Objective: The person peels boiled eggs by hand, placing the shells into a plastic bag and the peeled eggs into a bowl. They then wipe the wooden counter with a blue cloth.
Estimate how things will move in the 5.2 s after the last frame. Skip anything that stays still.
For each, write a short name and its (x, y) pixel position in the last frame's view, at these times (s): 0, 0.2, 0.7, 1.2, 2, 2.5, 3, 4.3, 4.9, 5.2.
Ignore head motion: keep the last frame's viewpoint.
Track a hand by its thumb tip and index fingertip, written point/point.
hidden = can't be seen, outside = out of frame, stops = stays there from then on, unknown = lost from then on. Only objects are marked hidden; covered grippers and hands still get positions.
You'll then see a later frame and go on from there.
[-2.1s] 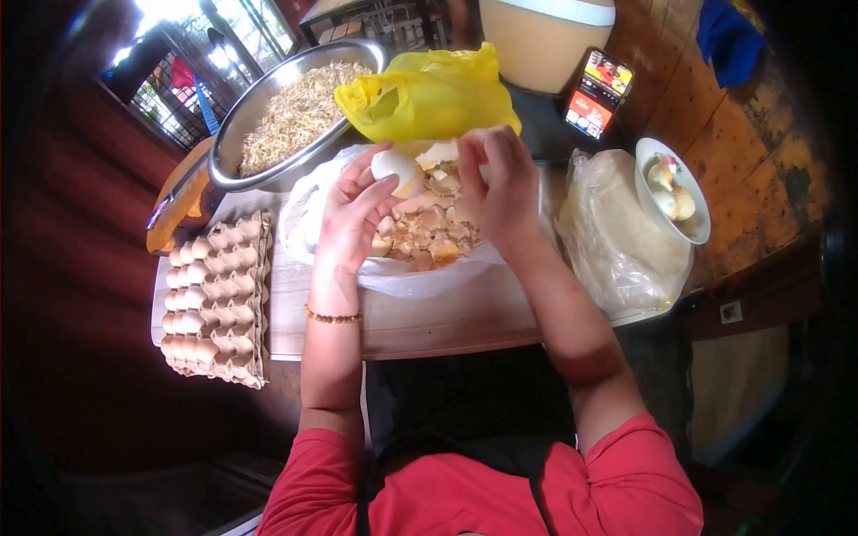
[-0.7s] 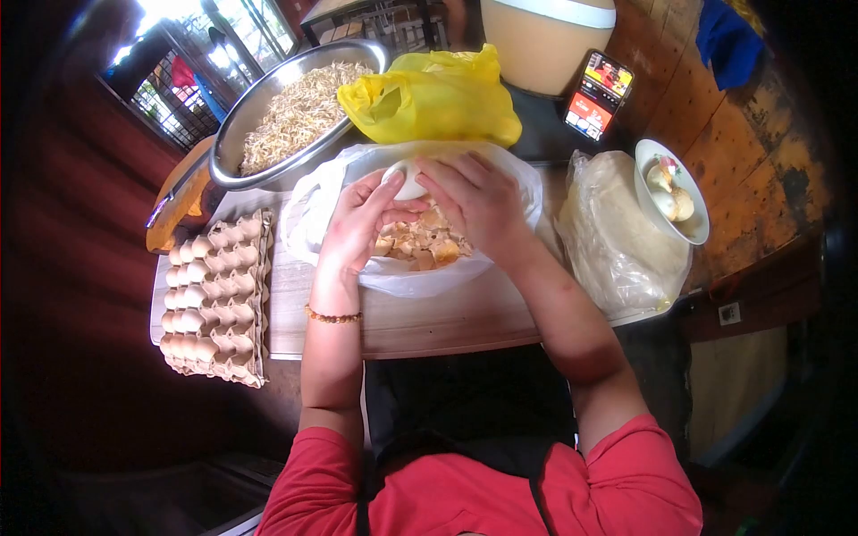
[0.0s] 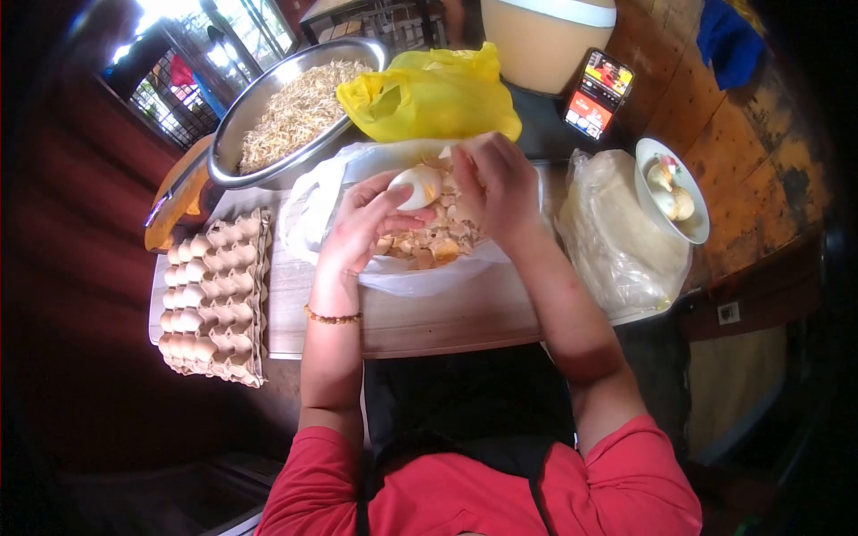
boiled egg: (416, 188) (409, 173) (411, 173) (416, 181) (419, 182) (414, 179) (408, 178) (345, 161) (329, 46) hidden
yellow plastic bag: (432, 98) (432, 98) (432, 98) (432, 98) (432, 98) (432, 98) (432, 98) (432, 98) (444, 93) (463, 90)
left hand: (402, 179)/(418, 172) (410, 186)/(410, 156) (418, 185)/(410, 148) (421, 186)/(420, 160) (428, 194)/(421, 162) (409, 190)/(401, 144) (395, 189)/(403, 155) (322, 179)/(338, 139) (324, 49)/(327, 31) (435, 120)/(426, 109)
right hand: (454, 153)/(465, 153) (447, 160)/(457, 151) (424, 176)/(430, 147) (434, 175)/(443, 170) (441, 169)/(443, 161) (462, 151)/(464, 147) (448, 149)/(439, 136) (429, 181)/(427, 173) (394, 120)/(395, 109) (431, 148)/(426, 134)

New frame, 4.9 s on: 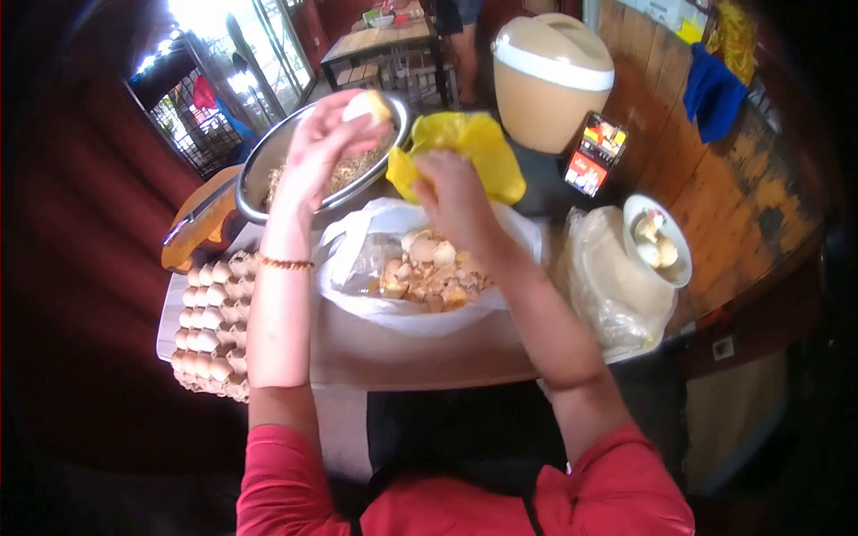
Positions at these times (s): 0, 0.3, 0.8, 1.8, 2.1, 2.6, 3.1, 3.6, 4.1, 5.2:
boiled egg: (206, 340) (206, 340) (206, 340) (297, 336) (322, 334) (410, 234) (422, 237) stops
left hand: (364, 114)/(365, 94) (450, 180)/(442, 168) (437, 139)/(441, 84) (195, 317)/(175, 306) (324, 342)/(305, 316) (396, 231)/(405, 207) (406, 223)/(422, 216) (406, 225)/(423, 219) (411, 230)/(425, 227) (412, 230)/(422, 224)
right hand: (417, 181)/(418, 170) (448, 209)/(444, 197) (437, 229)/(432, 200) (418, 236)/(404, 226) (429, 229)/(419, 213) (413, 261)/(405, 205) (422, 247)/(412, 207) (423, 241)/(413, 209) (438, 226)/(433, 214) (436, 221)/(440, 214)

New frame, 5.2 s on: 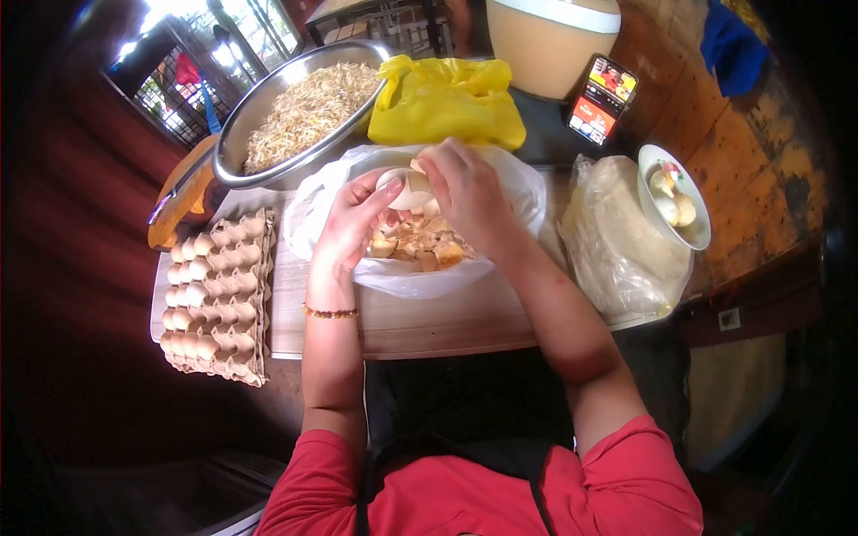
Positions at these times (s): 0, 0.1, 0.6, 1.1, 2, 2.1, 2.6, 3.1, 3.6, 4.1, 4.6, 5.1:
boiled egg: (405, 189) (406, 188) (395, 161) (415, 174) (408, 166) (417, 171) (426, 171) (412, 167) (406, 162) (409, 167) (394, 169) (404, 176)
left hand: (395, 178)/(408, 171) (397, 179)/(409, 167) (398, 174)/(385, 141) (435, 191)/(404, 155) (387, 175)/(402, 151) (398, 179)/(412, 157) (406, 180)/(417, 156) (408, 184)/(408, 156) (399, 176)/(409, 150) (410, 183)/(415, 154) (385, 167)/(397, 153) (406, 176)/(409, 158)
right hand: (422, 166)/(428, 159) (425, 161)/(432, 157) (420, 160)/(419, 164) (427, 159)/(429, 152) (430, 152)/(434, 143) (433, 146)/(433, 136) (450, 136)/(442, 140) (447, 138)/(447, 140) (424, 152)/(424, 149) (439, 149)/(439, 150) (430, 153)/(430, 142) (423, 164)/(421, 152)

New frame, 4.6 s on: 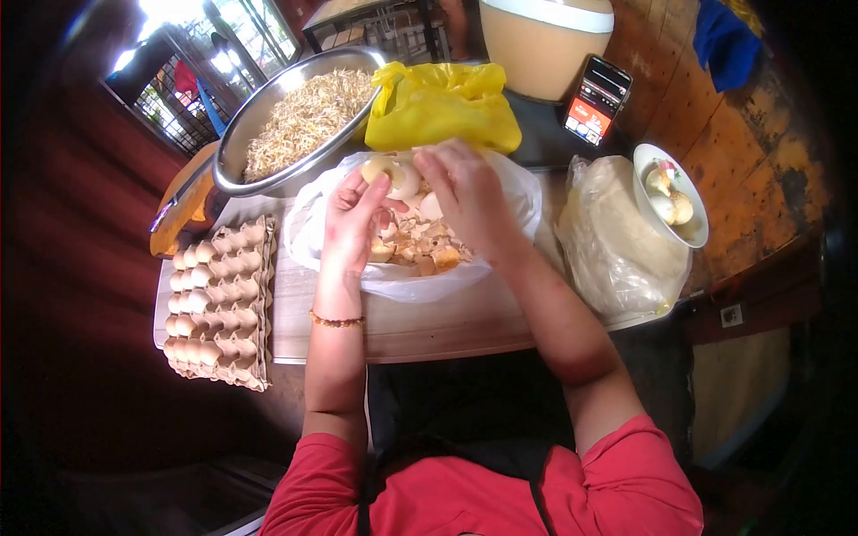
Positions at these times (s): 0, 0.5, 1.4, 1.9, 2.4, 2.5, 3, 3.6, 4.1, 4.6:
boiled egg: (390, 176) (400, 182) (393, 167) (406, 176) (398, 168) (397, 165) (346, 171) (359, 34) hidden hidden
left hand: (380, 174)/(392, 160) (402, 182)/(405, 164) (390, 177)/(383, 151) (410, 185)/(395, 164) (375, 168)/(388, 151) (372, 169)/(389, 153) (316, 160)/(373, 157) (379, 29)/(366, 12) (426, 118)/(403, 127) (446, 41)/outside
right hand: (424, 159)/(425, 148) (418, 170)/(416, 157) (432, 152)/(428, 164) (421, 160)/(422, 146) (434, 144)/(430, 145) (427, 145)/(423, 148) (416, 157)/(419, 150) (410, 180)/(402, 154) (423, 173)/(420, 160) (425, 169)/(426, 161)

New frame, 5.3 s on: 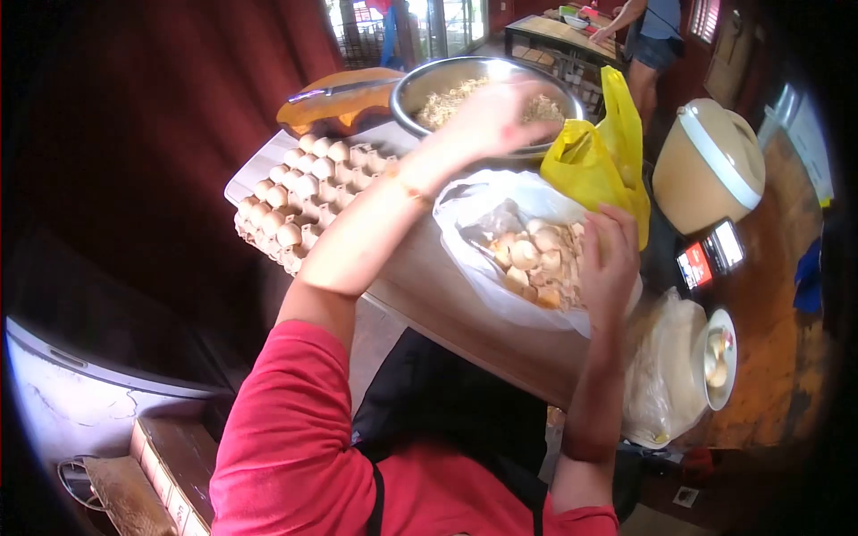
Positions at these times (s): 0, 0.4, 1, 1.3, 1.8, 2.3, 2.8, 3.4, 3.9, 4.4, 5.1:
boiled egg: (306, 186) (344, 209) (416, 253) (516, 232) (581, 221) (574, 219) (573, 220) (576, 223) (571, 213) (585, 222) (576, 222)
left hand: (553, 125)/(544, 84) (316, 185)/(310, 170) (421, 263)/(417, 233) (520, 233)/(535, 214) (579, 206)/(593, 212) (571, 206)/(586, 206) (563, 196)/(579, 203) (568, 209)/(582, 208) (555, 192)/(573, 197) (583, 244)/(585, 203) (571, 240)/(579, 198)
right hand: (590, 223)/(594, 214) (579, 223)/(581, 214) (574, 225)/(579, 217) (536, 253)/(557, 198) (575, 230)/(596, 193) (582, 228)/(599, 192) (603, 220)/(599, 198) (604, 218)/(597, 212) (611, 217)/(597, 217) (598, 217)/(599, 214) (607, 228)/(605, 221)

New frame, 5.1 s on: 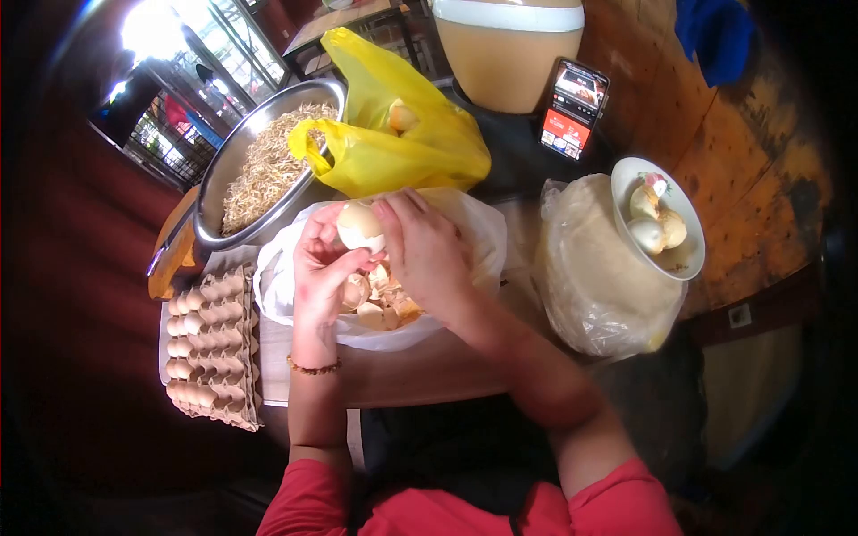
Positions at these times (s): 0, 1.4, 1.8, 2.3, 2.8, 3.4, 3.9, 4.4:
boiled egg: (361, 228) (342, 223) (365, 226) (367, 224) (354, 227) (358, 230) (363, 226) (366, 225)
left hand: (368, 249)/(346, 201) (328, 235)/(332, 205) (358, 244)/(357, 213) (354, 242)/(357, 205) (357, 244)/(346, 205) stops

